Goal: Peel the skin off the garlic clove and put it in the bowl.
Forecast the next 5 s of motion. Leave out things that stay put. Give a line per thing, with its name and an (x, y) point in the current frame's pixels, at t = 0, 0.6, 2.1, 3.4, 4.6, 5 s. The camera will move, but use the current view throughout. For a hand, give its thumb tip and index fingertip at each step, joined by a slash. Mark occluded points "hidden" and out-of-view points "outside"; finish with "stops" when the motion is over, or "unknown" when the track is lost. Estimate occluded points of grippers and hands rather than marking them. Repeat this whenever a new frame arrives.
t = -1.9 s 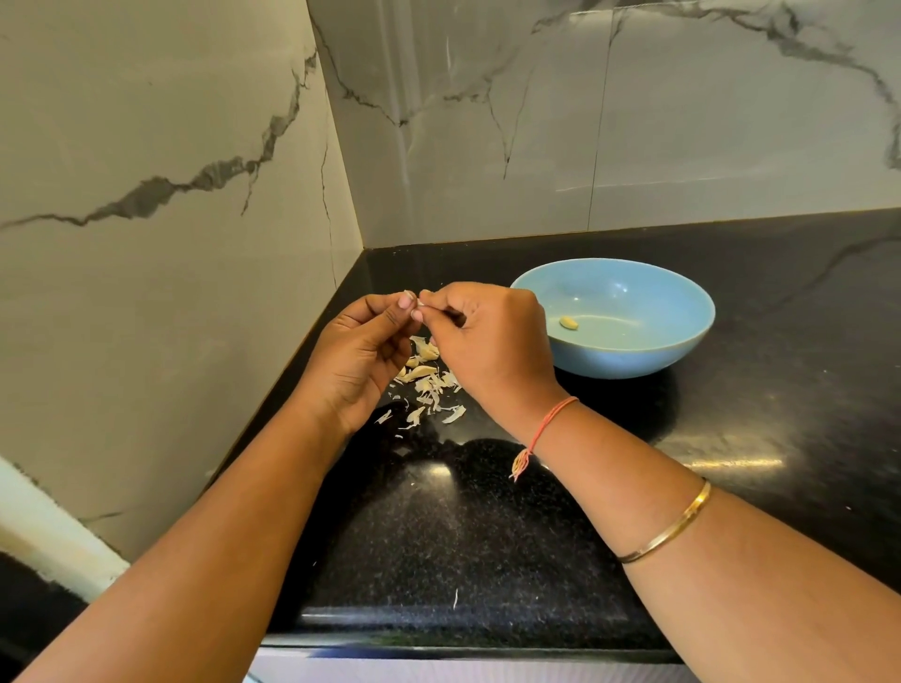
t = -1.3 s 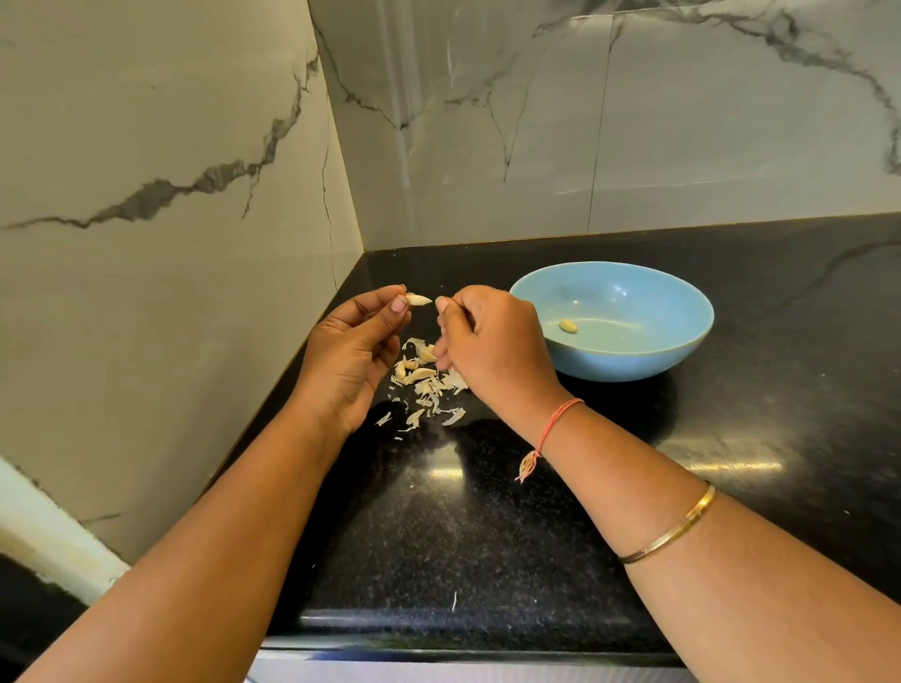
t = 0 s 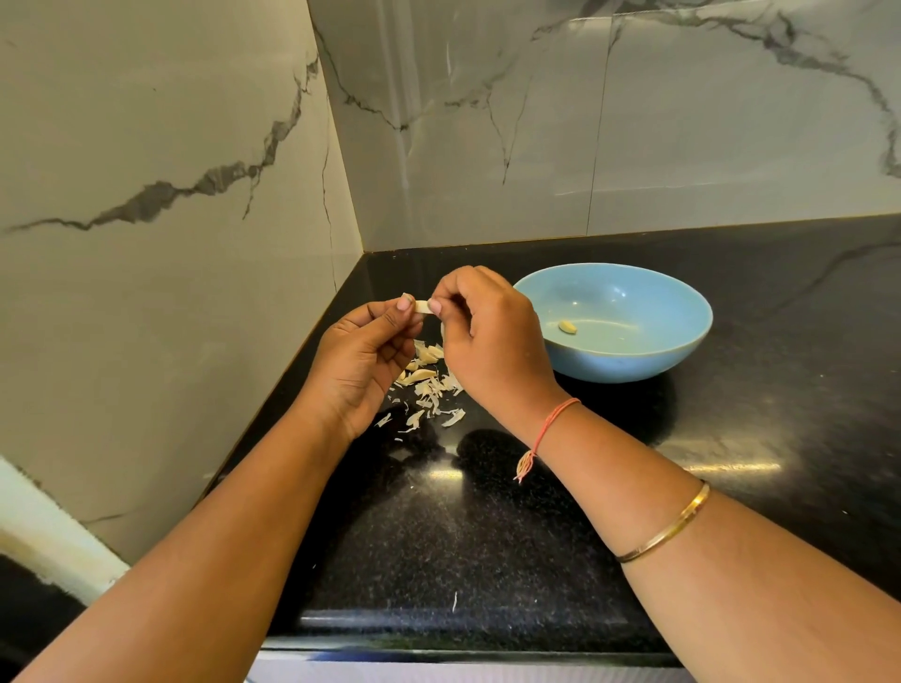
slender garlic clove: (422, 306) (420, 306) (570, 338) stops
left hand: (410, 303)/(414, 303) (406, 301)/(414, 301) (417, 311)/(428, 299) (431, 311)/(438, 300) (428, 293)/(434, 286) (435, 297)/(437, 296)
right hand: (441, 294)/(440, 307) (437, 307)/(420, 310) (449, 347)/(437, 338) (445, 311)/(439, 313) (446, 301)/(437, 305) (442, 314)/(446, 324)

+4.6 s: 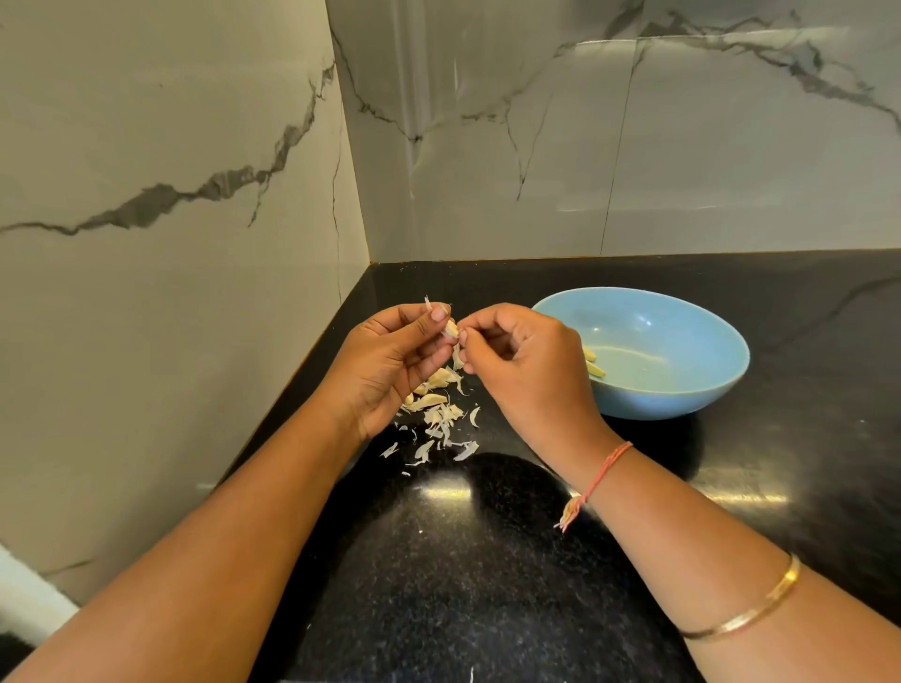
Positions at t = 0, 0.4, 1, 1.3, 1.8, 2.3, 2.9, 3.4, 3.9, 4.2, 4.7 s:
pale garlic clove: (449, 328) (450, 336) (456, 342) (456, 347) (459, 351) (437, 323) (448, 325) (454, 332) (454, 332) (451, 330) (457, 340)
left hand: (445, 316)/(451, 308) (452, 320)/(454, 319) (456, 326)/(468, 322) (459, 333)/(474, 329) (462, 343)/(475, 338) (428, 309)/(436, 300) (435, 315)/(443, 305) (443, 322)/(449, 315) (442, 323)/(452, 316) (441, 325)/(455, 319) (445, 334)/(458, 330)
right hand: (465, 326)/(454, 329) (459, 339)/(462, 350) (472, 322)/(467, 330) (480, 311)/(477, 320) (498, 300)/(492, 307) (491, 319)/(483, 316) (458, 333)/(452, 333) (460, 340)/(460, 355) (463, 338)/(465, 353) (473, 329)/(471, 339) (479, 320)/(477, 332)

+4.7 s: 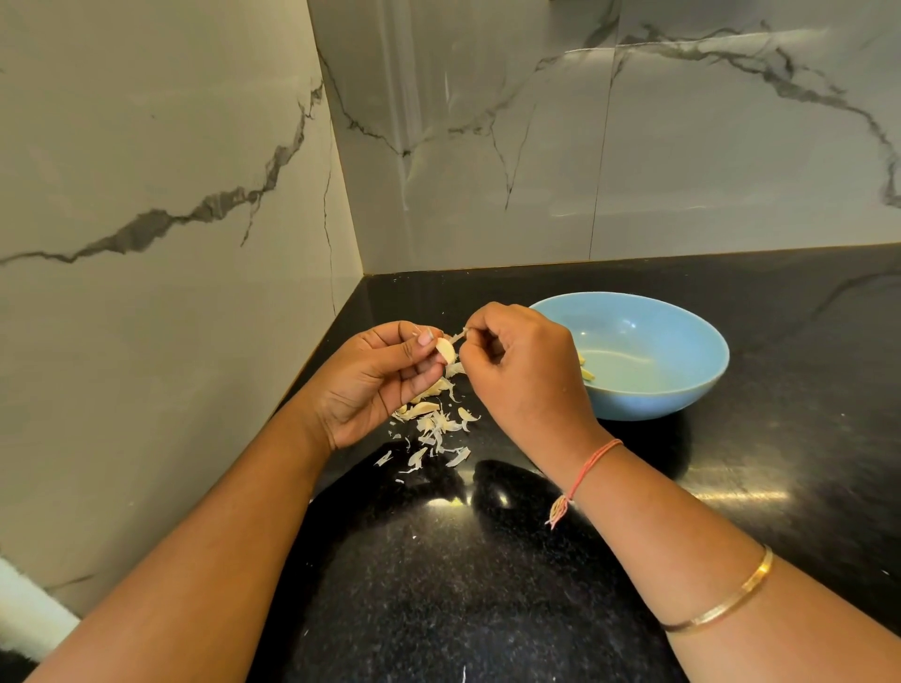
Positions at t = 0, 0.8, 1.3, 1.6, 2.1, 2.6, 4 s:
left hand: (433, 344)/(445, 339) (423, 340)/(420, 326) (402, 323)/(397, 312) (413, 305)/(439, 328) (430, 331)/(437, 328) (438, 338)/(444, 338) (437, 336)/(439, 335)
right hand: (466, 328)/(465, 340) (428, 354)/(429, 342) (452, 347)/(450, 339) (454, 337)/(458, 328) (454, 337)/(447, 346) (452, 340)/(450, 349) (453, 346)/(448, 356)

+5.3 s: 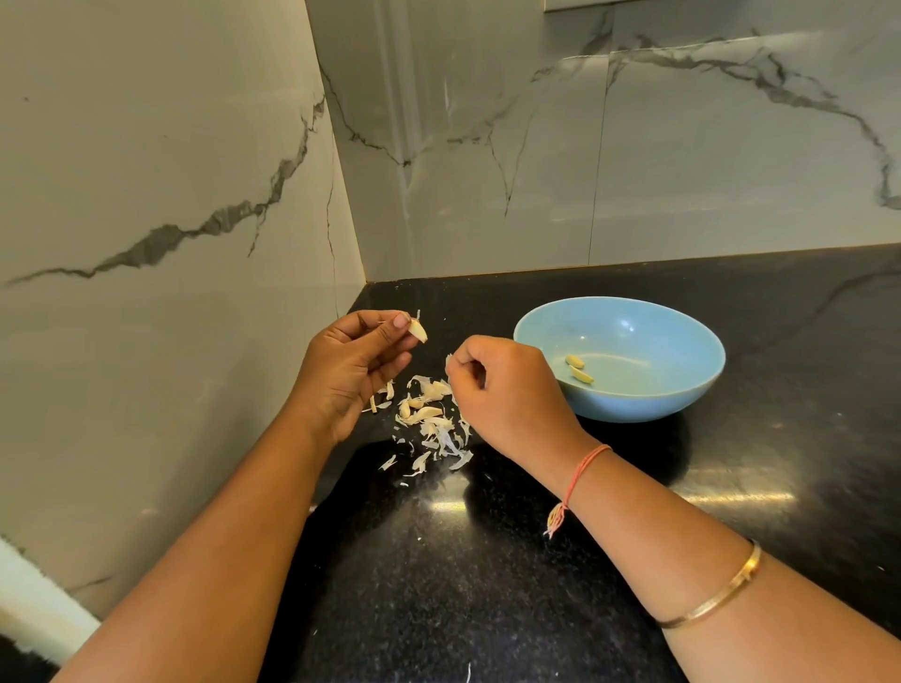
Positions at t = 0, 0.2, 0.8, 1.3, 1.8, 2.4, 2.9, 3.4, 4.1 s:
pale garlic clove: (417, 330) (407, 325) (442, 340) (444, 352) stops
dry garlic stalk with husk: (380, 394) (380, 394) (380, 394) (380, 394) (391, 359) (387, 325) (418, 353) hidden hidden
left hand: (404, 318)/(406, 313) (391, 311)/(390, 309) (421, 333)/(431, 333) (349, 381)/(404, 361) (392, 361)/(398, 346) (392, 337)/(394, 322) (383, 332)/(389, 298) (439, 355)/(448, 343) (433, 359)/(448, 358)
right hand: (452, 357)/(450, 376) (449, 362)/(439, 359) (441, 345)/(442, 337) (446, 352)/(442, 345) stops

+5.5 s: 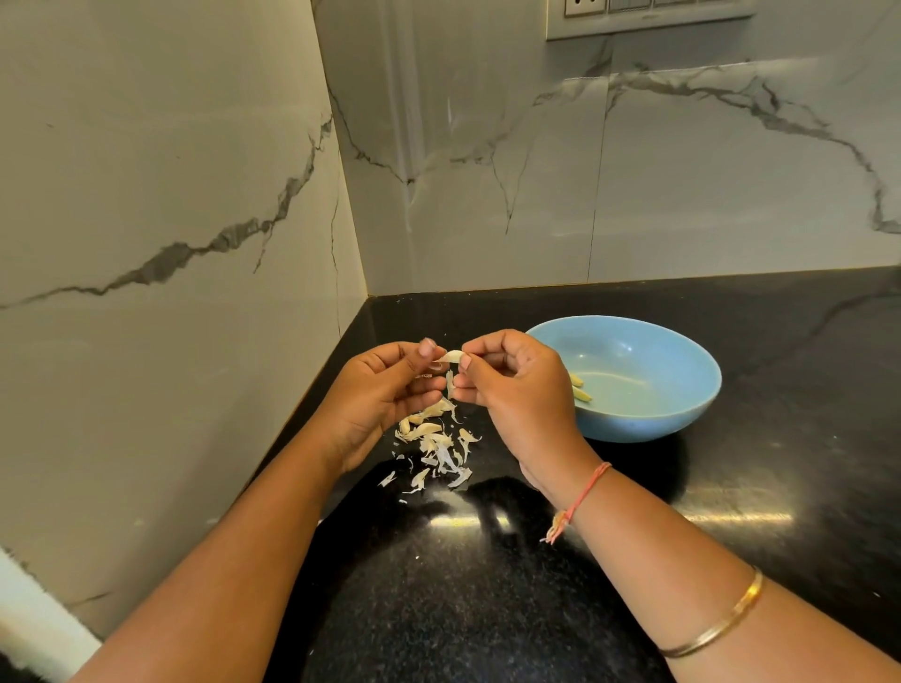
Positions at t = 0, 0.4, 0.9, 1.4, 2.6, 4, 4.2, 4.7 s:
pale garlic clove: (453, 358) (454, 358) (451, 358) (456, 364) (458, 360) (445, 360) (449, 366) (436, 350)
left hand: (431, 350)/(447, 352) (439, 354)/(454, 364) (440, 348)/(460, 367) (443, 355)/(462, 369) (442, 352)/(450, 348) (439, 363)/(451, 346) (444, 368)/(456, 349) (436, 363)/(437, 334)
right hand: (466, 356)/(461, 349) (463, 358)/(452, 353) (450, 361)/(446, 364) (456, 362)/(451, 360) (460, 354)/(459, 350) (464, 341)/(458, 356) (474, 334)/(472, 345) (472, 362)/(454, 359)

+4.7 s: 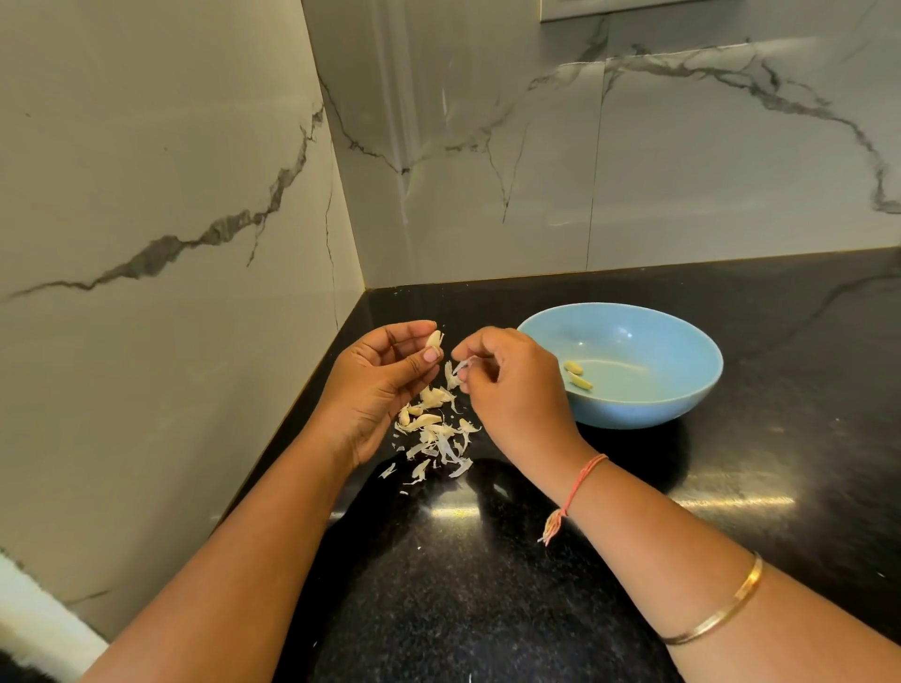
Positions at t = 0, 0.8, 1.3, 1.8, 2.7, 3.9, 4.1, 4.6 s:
pale garlic clove: (434, 341) (422, 329) (441, 341) (453, 352) (438, 334) (445, 344) (443, 348) (430, 360)
left hand: (434, 353)/(435, 324) (425, 342)/(425, 314) (440, 352)/(444, 328) (447, 365)/(457, 340) (432, 348)/(432, 321) (434, 349)/(444, 334) (433, 340)/(444, 341) (431, 349)/(441, 352)
right hand: (470, 352)/(452, 349) (458, 348)/(451, 358) (457, 329)/(448, 339) (463, 341)/(452, 348) (464, 345)/(453, 340) (456, 336)/(449, 336) (451, 342)/(444, 342) (450, 350)/(432, 356)

